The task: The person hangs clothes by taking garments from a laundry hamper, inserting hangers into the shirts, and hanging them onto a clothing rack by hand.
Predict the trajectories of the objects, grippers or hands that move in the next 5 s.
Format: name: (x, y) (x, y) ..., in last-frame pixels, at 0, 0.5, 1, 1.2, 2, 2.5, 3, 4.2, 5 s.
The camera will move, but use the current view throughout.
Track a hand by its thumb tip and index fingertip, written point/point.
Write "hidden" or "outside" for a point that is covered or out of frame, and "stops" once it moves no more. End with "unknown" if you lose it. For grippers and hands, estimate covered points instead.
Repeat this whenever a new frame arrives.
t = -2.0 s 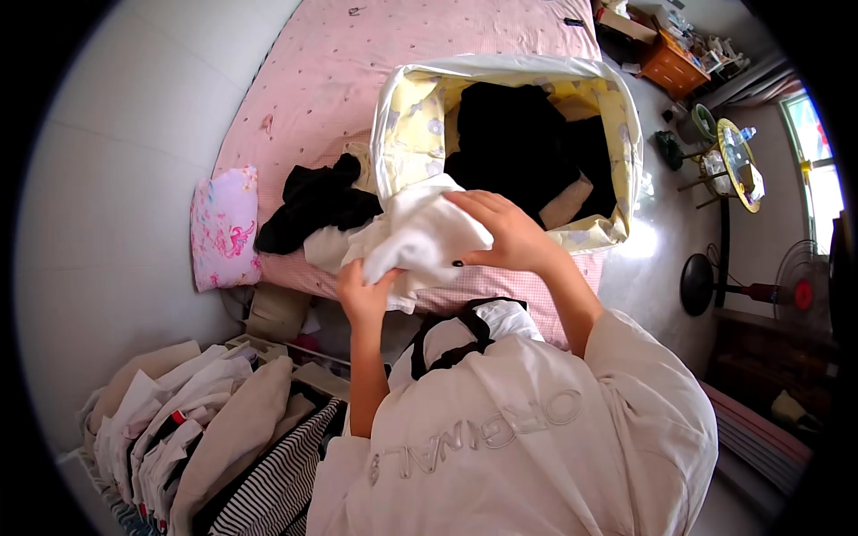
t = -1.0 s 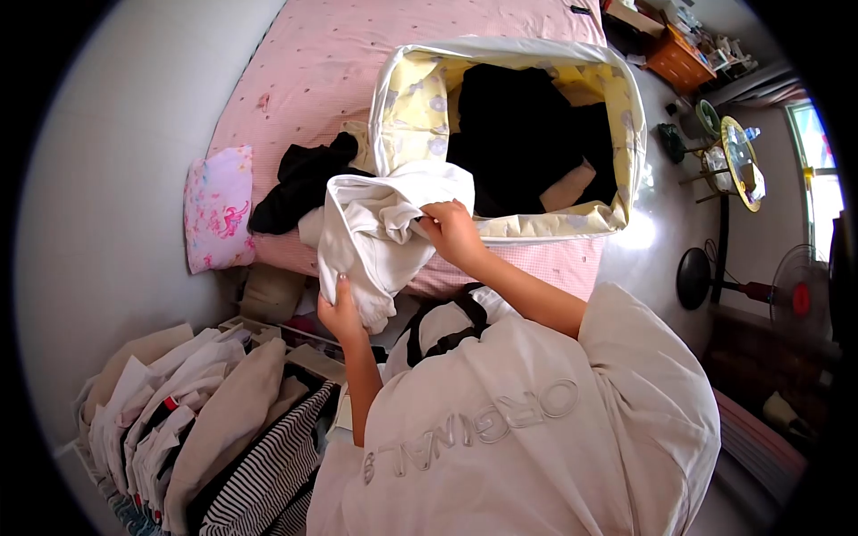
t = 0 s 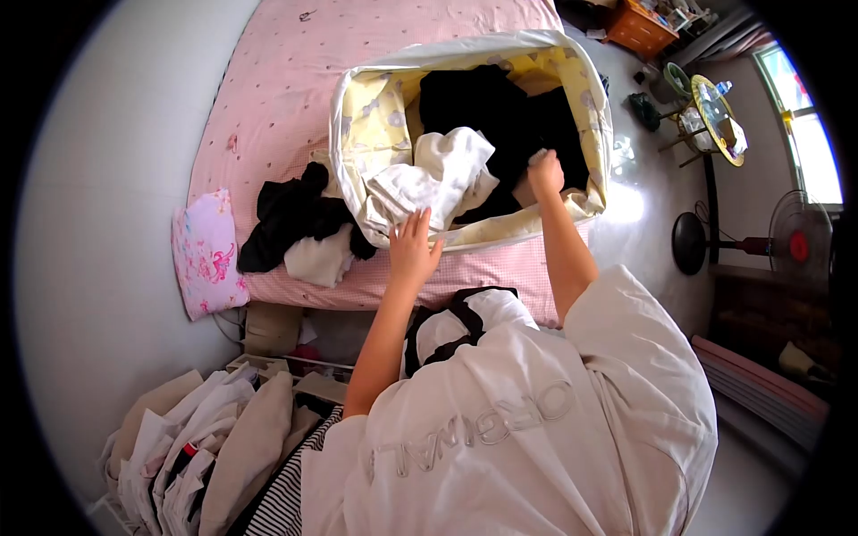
beige fleece garment: (531, 181) (464, 105) (459, 94) (447, 155) (396, 198) (346, 214) (137, 272) (209, 270) (209, 270)
black long-sleeved shirt: (292, 218) (292, 218) (292, 218) (292, 218) (292, 218) (292, 218) (292, 218) (252, 233) (198, 299)
left hand: (439, 241)/(427, 209) (432, 221)/(348, 182) (438, 175)/(407, 145) (362, 189)/(330, 169) (293, 259)/(265, 218) (328, 289)/(277, 255) (218, 344)/(193, 347) (311, 325)/(296, 314) (265, 328)/(252, 320)
right hand: (535, 165)/(546, 157) (506, 92)/(513, 57) (396, 164)/(405, 75) (521, 106)/(545, 60) (379, 277)/(340, 194) (331, 218)/(300, 182) (65, 235)/(47, 233) (329, 226)/(323, 206) (276, 276)/(282, 264)

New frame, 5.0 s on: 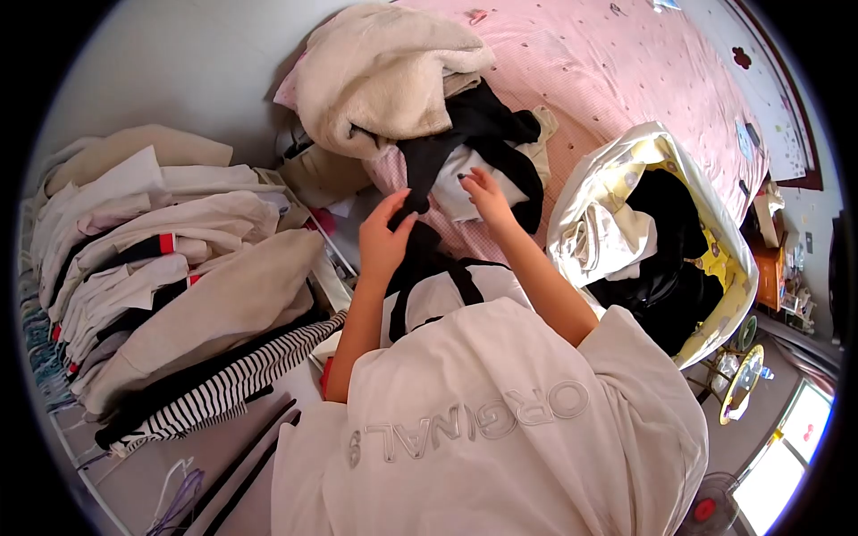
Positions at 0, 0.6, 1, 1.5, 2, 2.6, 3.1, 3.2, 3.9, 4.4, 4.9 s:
black long-sleeved shirt: (469, 141) (471, 149) (476, 161) (496, 170) (454, 181) (483, 160) (474, 154) (460, 173) (461, 175) (405, 165) (377, 114)
left hand: (415, 216)/(408, 192) (439, 260)/(439, 229) (428, 250)/(414, 216) (450, 223)/(436, 193) (398, 201)/(405, 196) (428, 220)/(429, 200) (435, 230)/(413, 191) (442, 230)/(421, 191) (456, 209)/(446, 184) (304, 166)/(304, 156) (231, 96)/(230, 86)
right hand: (462, 179)/(468, 171) (483, 150)/(486, 136) (506, 145)/(494, 117) (552, 145)/(531, 108) (533, 126)/(543, 116) (443, 220)/(430, 171) (458, 175)/(443, 161) (459, 162)/(448, 146) (482, 141)/(464, 131) (558, 73)/(564, 66) outside

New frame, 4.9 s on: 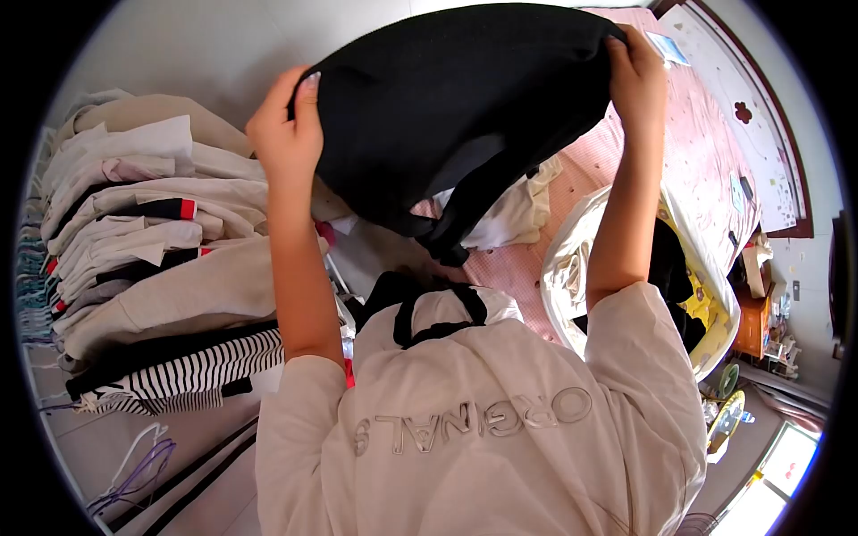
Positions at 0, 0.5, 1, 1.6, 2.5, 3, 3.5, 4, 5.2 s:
black long-sleeved shirt: (449, 114) (456, 189) (460, 196) (459, 198) (457, 190) (458, 189) (461, 189) (441, 7) (459, 139)
left hand: (310, 77)/(309, 69) (405, 223)/(401, 221) (417, 233)/(421, 239) (416, 245)/(414, 243) (396, 226)/(393, 220) (394, 228)/(390, 223) (388, 225)/(390, 227) outside (417, 202)/(418, 195)
right hand: (610, 35)/(604, 29) (526, 212)/(526, 203) (506, 221)/(511, 220) (525, 244)/(525, 236) (533, 212)/(530, 207) (531, 216)/(536, 214) (531, 201)/(536, 200) outside (548, 208)/(551, 204)

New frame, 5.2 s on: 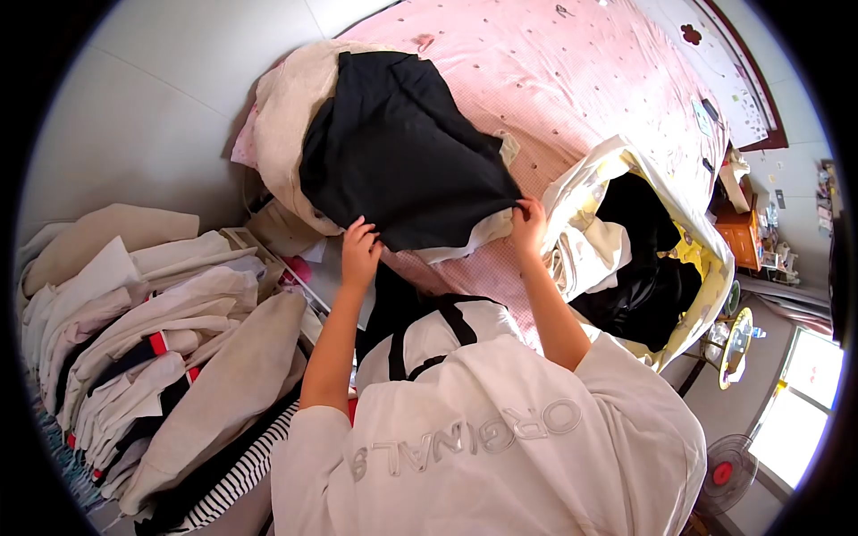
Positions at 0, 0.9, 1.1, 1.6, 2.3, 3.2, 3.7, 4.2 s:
black long-sleeved shirt: (402, 154) (398, 151) (395, 152) (404, 164) (385, 175) stops
left hand: (377, 243)/(376, 235) (425, 265)/(418, 235) (424, 258)/(417, 236) (412, 275)/(411, 272) (387, 302)/(382, 289) (291, 449)/(279, 441) (296, 458)/(281, 453) (301, 470)/(292, 464)
right hand: (517, 208)/(519, 203) (454, 235)/(460, 236) (458, 233)/(455, 237) (468, 261)/(466, 265) (463, 270)/(467, 267) (285, 483)/(259, 482) outside outside

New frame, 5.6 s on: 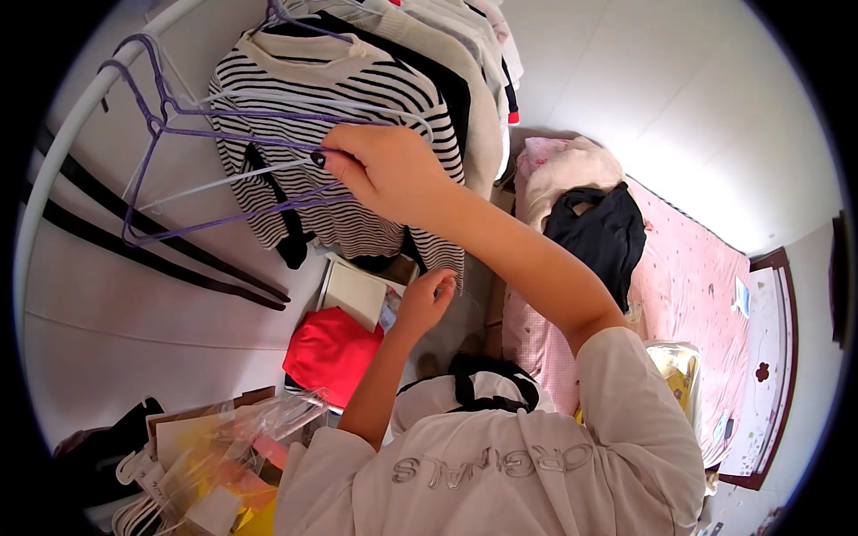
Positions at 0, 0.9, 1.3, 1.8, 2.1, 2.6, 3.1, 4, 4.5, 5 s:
black long-sleeved shirt: (599, 239) (599, 239) (599, 239) (599, 239) (599, 239) (599, 239) (599, 239) (599, 239) (599, 239) (609, 253)
purple wire hanger: (214, 172) (218, 178) (224, 150) (421, 227) (545, 287) (585, 322) (602, 348) (614, 311) (611, 314) (624, 320)
left hand: (451, 285)/(452, 274) (341, 227)/(304, 209) (373, 207)/(332, 179) (430, 278)/(431, 230) (426, 296)/(445, 271) (515, 306)/(517, 302) (542, 299)/(550, 276) (551, 316)/(546, 315) (571, 290)/(570, 287) (584, 281)/(583, 279)
right hand: (334, 158)/(331, 146) (324, 161)/(312, 173) (319, 140)/(304, 142) (559, 241)/(544, 247) (615, 317)/(605, 320) (635, 356)/(627, 353) (598, 362)/(588, 367) (610, 353)/(603, 354) (611, 362)/(605, 362) (621, 365)/(617, 364)

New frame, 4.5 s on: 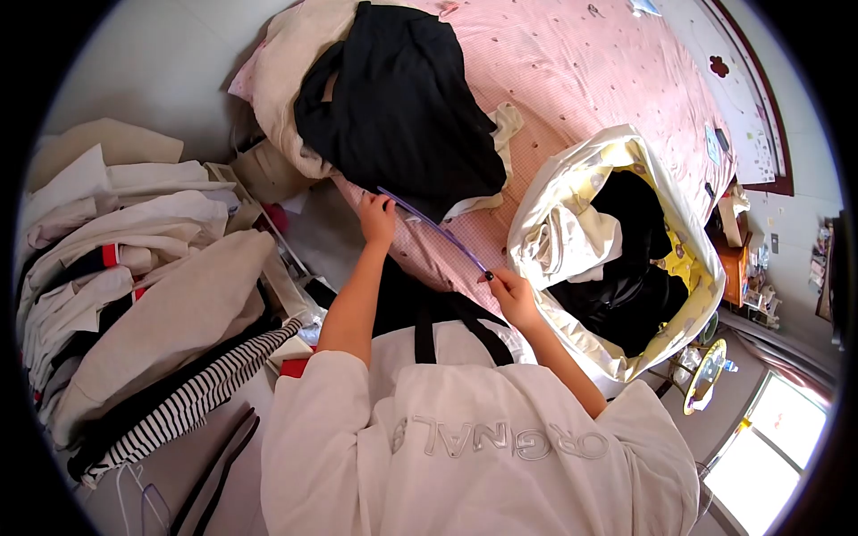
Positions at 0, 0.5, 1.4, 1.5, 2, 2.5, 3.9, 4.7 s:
purple wire hanger: (436, 228) (453, 229) (452, 214) (449, 216) (482, 179) (475, 220) (473, 222) (432, 188)
left hand: (390, 199)/(386, 197) (393, 176)/(391, 173) (391, 178)/(392, 174) (390, 178)/(393, 172) (392, 188)/(391, 162) (386, 190)/(390, 157) (377, 190)/(387, 148) (386, 177)/(395, 142)
right hand: (489, 279)/(482, 282) (503, 282)/(499, 279) (508, 262)/(502, 266) (503, 259)/(498, 265) (516, 235)/(511, 236) (504, 244)/(502, 241) (494, 248)/(493, 242) (461, 200)/(458, 204)

